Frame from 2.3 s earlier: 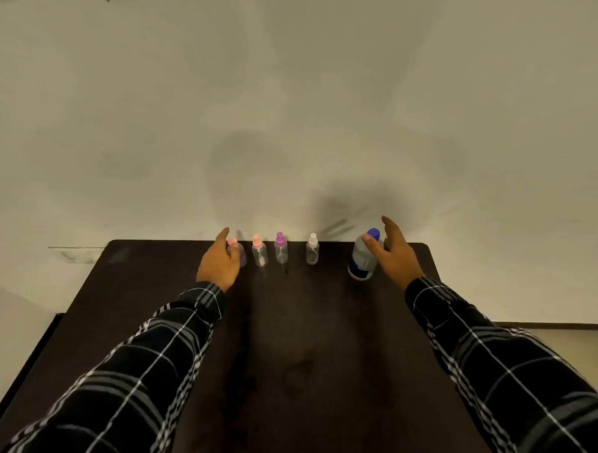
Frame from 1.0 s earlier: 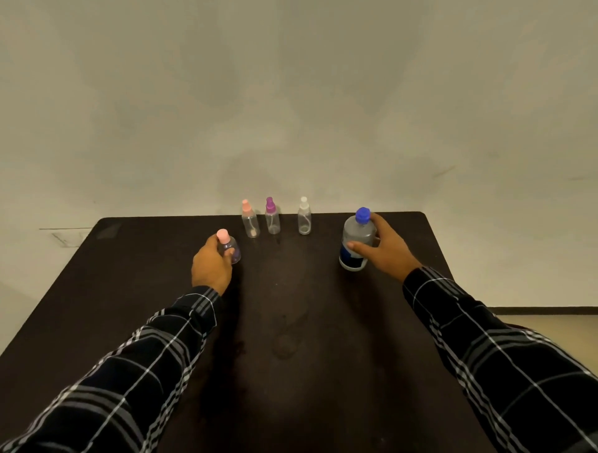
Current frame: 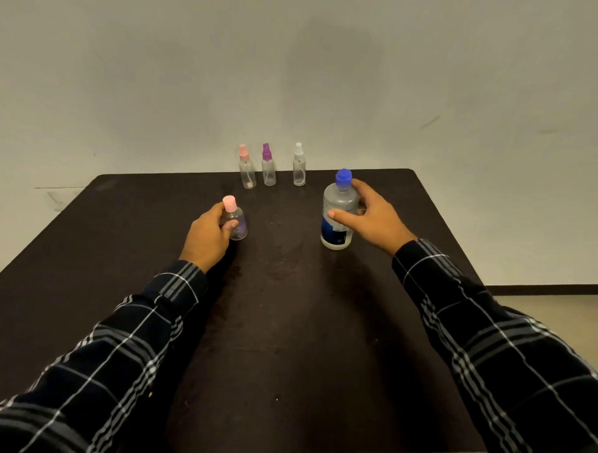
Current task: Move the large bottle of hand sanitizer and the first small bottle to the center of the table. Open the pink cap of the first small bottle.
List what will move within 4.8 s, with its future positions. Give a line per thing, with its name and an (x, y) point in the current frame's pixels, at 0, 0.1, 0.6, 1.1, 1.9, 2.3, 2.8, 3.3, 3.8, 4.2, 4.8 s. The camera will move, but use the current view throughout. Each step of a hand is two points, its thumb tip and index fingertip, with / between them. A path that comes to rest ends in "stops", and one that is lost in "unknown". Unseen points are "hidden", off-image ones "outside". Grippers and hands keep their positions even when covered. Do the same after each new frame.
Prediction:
large clear sanitizer bottle with blue label: (339, 215) (334, 227) (339, 259) stops
blue bottle cap: (344, 177) (338, 187) (346, 211) stops
small clear bottle with purple label: (235, 224) (235, 233) (217, 273) (228, 277) (235, 275) stops
pink screw cap: (229, 203) (229, 210) (214, 244) (226, 247) (232, 247) (231, 248) (232, 246) (233, 246) (234, 244) (273, 254) (273, 252)
left hand: (233, 222)/(229, 205) (233, 230)/(231, 214) (216, 268)/(217, 248) (232, 272)/(227, 248) (234, 271)/(231, 244) stops
right hand: (331, 211)/(344, 179) (326, 224)/(338, 190) (329, 257)/(343, 214) (240, 258)/(247, 236) (226, 254)/(233, 246) (219, 255)/(237, 240) (222, 252)/(235, 242) (232, 248)/(225, 240) (226, 253)/(236, 244) (268, 258)/(271, 247) (270, 247)/(279, 221)

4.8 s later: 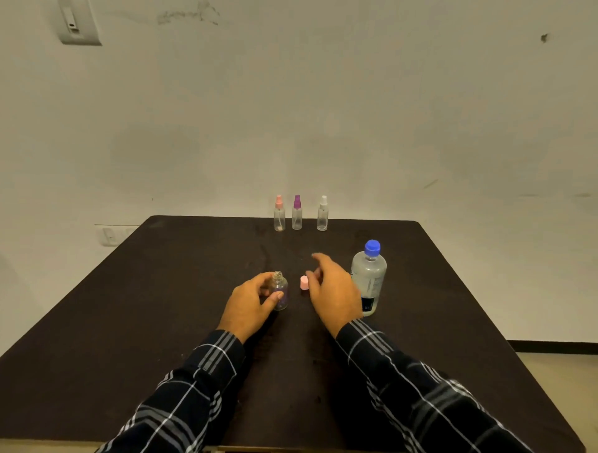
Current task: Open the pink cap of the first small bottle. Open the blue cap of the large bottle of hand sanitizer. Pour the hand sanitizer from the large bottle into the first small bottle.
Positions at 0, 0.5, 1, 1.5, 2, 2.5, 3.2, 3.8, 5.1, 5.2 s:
large clear sanitizer bottle with blue label: (367, 282) (367, 282) (367, 282) (367, 282) (363, 279) (337, 277) (328, 283) (329, 281) (336, 282) (337, 282)
blue bottle cap: (372, 248) (372, 247) (395, 239) (407, 299) (403, 301) stops
small clear bottle with purple label: (278, 293) (278, 292) (278, 292) (278, 292) (278, 292) (278, 292) (288, 301) (291, 303) (295, 306) (296, 307)
left hand: (279, 293)/(275, 271) (281, 292)/(275, 272) (280, 292)/(273, 271) (281, 293)/(274, 272) (280, 293)/(273, 272) (281, 294)/(275, 272) (292, 304)/(288, 281) (295, 304)/(290, 281) (299, 309)/(295, 284) (300, 308)/(295, 283)
right hand: (309, 271)/(316, 252) (361, 250)/(377, 244) (396, 244)/(398, 237) (400, 302)/(413, 301) (340, 274)/(374, 253) (319, 288)/(333, 250) (314, 293)/(321, 256) (316, 294)/(316, 258) (325, 299)/(319, 261) (325, 299)/(320, 261)

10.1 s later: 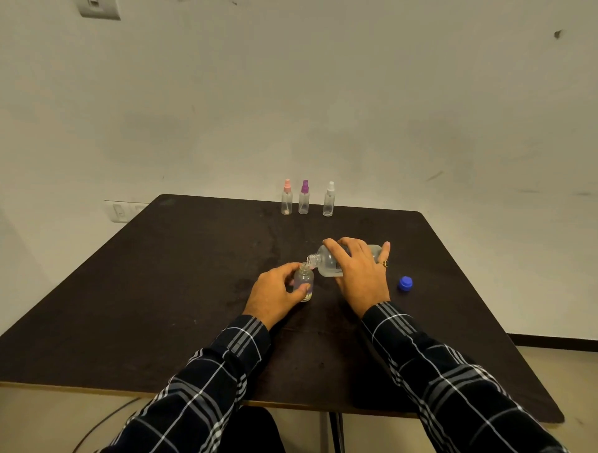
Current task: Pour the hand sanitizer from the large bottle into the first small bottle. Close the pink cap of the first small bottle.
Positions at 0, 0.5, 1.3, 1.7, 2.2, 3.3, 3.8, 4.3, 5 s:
large clear sanitizer bottle with blue label: (345, 260) (350, 259) (366, 259) stops
small clear bottle with purple label: (304, 283) (304, 283) (304, 282) (304, 280) (291, 275) stops
pink screw cap: hidden (311, 262) (311, 262) (311, 262) (310, 263) (290, 256) stops
left hand: (308, 286)/(304, 262) (307, 286)/(304, 261) (307, 286)/(302, 261) (306, 283)/(301, 259) (293, 280)/(291, 256) (295, 278)/(290, 257) (294, 279)/(290, 261) (295, 279)/(290, 258) (294, 277)/(290, 255)
right hand: (335, 276)/(327, 240) (329, 267)/(351, 235) (399, 282)/(417, 273) (357, 252)/(361, 243) (317, 272)/(313, 242) (295, 259)/(285, 247) (288, 260)/(281, 240) (289, 256)/(290, 242) (292, 260)/(289, 252)

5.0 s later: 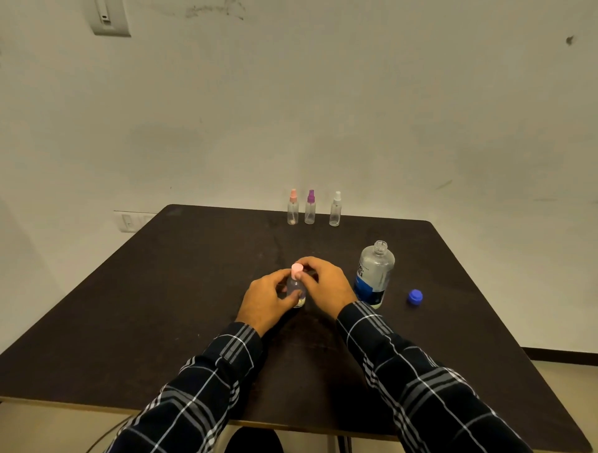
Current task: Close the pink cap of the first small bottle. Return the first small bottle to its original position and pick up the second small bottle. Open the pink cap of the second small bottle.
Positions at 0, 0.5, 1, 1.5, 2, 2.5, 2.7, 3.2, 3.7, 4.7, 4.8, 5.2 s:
small clear bottle with purple label: (296, 290) (298, 289) (282, 245) (277, 219) (275, 211) stops
pink screw cap: (297, 271) (299, 268) (283, 227) (277, 202) (275, 195) stops
slim clear spray bottle: (292, 213) (292, 213) (292, 213) (292, 213) (292, 213) (296, 212) (298, 216) (298, 256) (297, 286) stops
pink spray nozzle cap with tube: (293, 195) (293, 195) (293, 195) (293, 195) (293, 195) (295, 197) (296, 197) (301, 232) (298, 262) stops
left hand: (299, 290)/(295, 267) (301, 290)/(298, 268) (286, 245)/(279, 232) (281, 216)/(273, 208) (280, 205)/(268, 198) (294, 196)/(296, 186) (299, 201)/(293, 189) (305, 237)/(305, 225) (306, 276)/(303, 262) (300, 286)/(301, 269) stops
right hand: (297, 272)/(294, 264) (351, 272)/(380, 275) (348, 272)/(373, 256) (345, 264)/(372, 245) (344, 262)/(371, 244) (344, 262)/(371, 244) (344, 262)/(372, 244) (343, 281)/(369, 259) (328, 276)/(337, 276) (295, 267)/(297, 261) (292, 266)/(292, 253) (297, 267)/(297, 254)

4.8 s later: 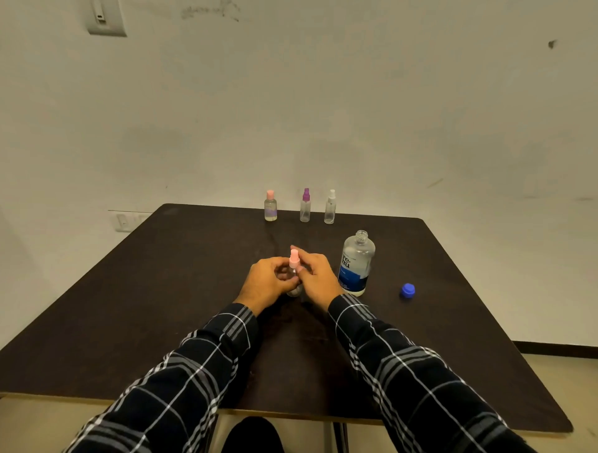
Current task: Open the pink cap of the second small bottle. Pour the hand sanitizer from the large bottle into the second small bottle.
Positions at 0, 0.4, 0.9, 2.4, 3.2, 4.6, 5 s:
large clear sanitizer bottle with blue label: (356, 264) (356, 264) (356, 264) (354, 262) (330, 262) (331, 252) (331, 250)
pink spray nozzle cap with tube: (294, 258) (295, 257) (299, 244) (319, 292) stops
right hand: (289, 261)/(289, 248) (294, 261)/(294, 249) (297, 245)/(297, 236) (336, 264)/(365, 240) (317, 277)/(316, 240) (324, 264)/(311, 230) (325, 262)/(311, 229)

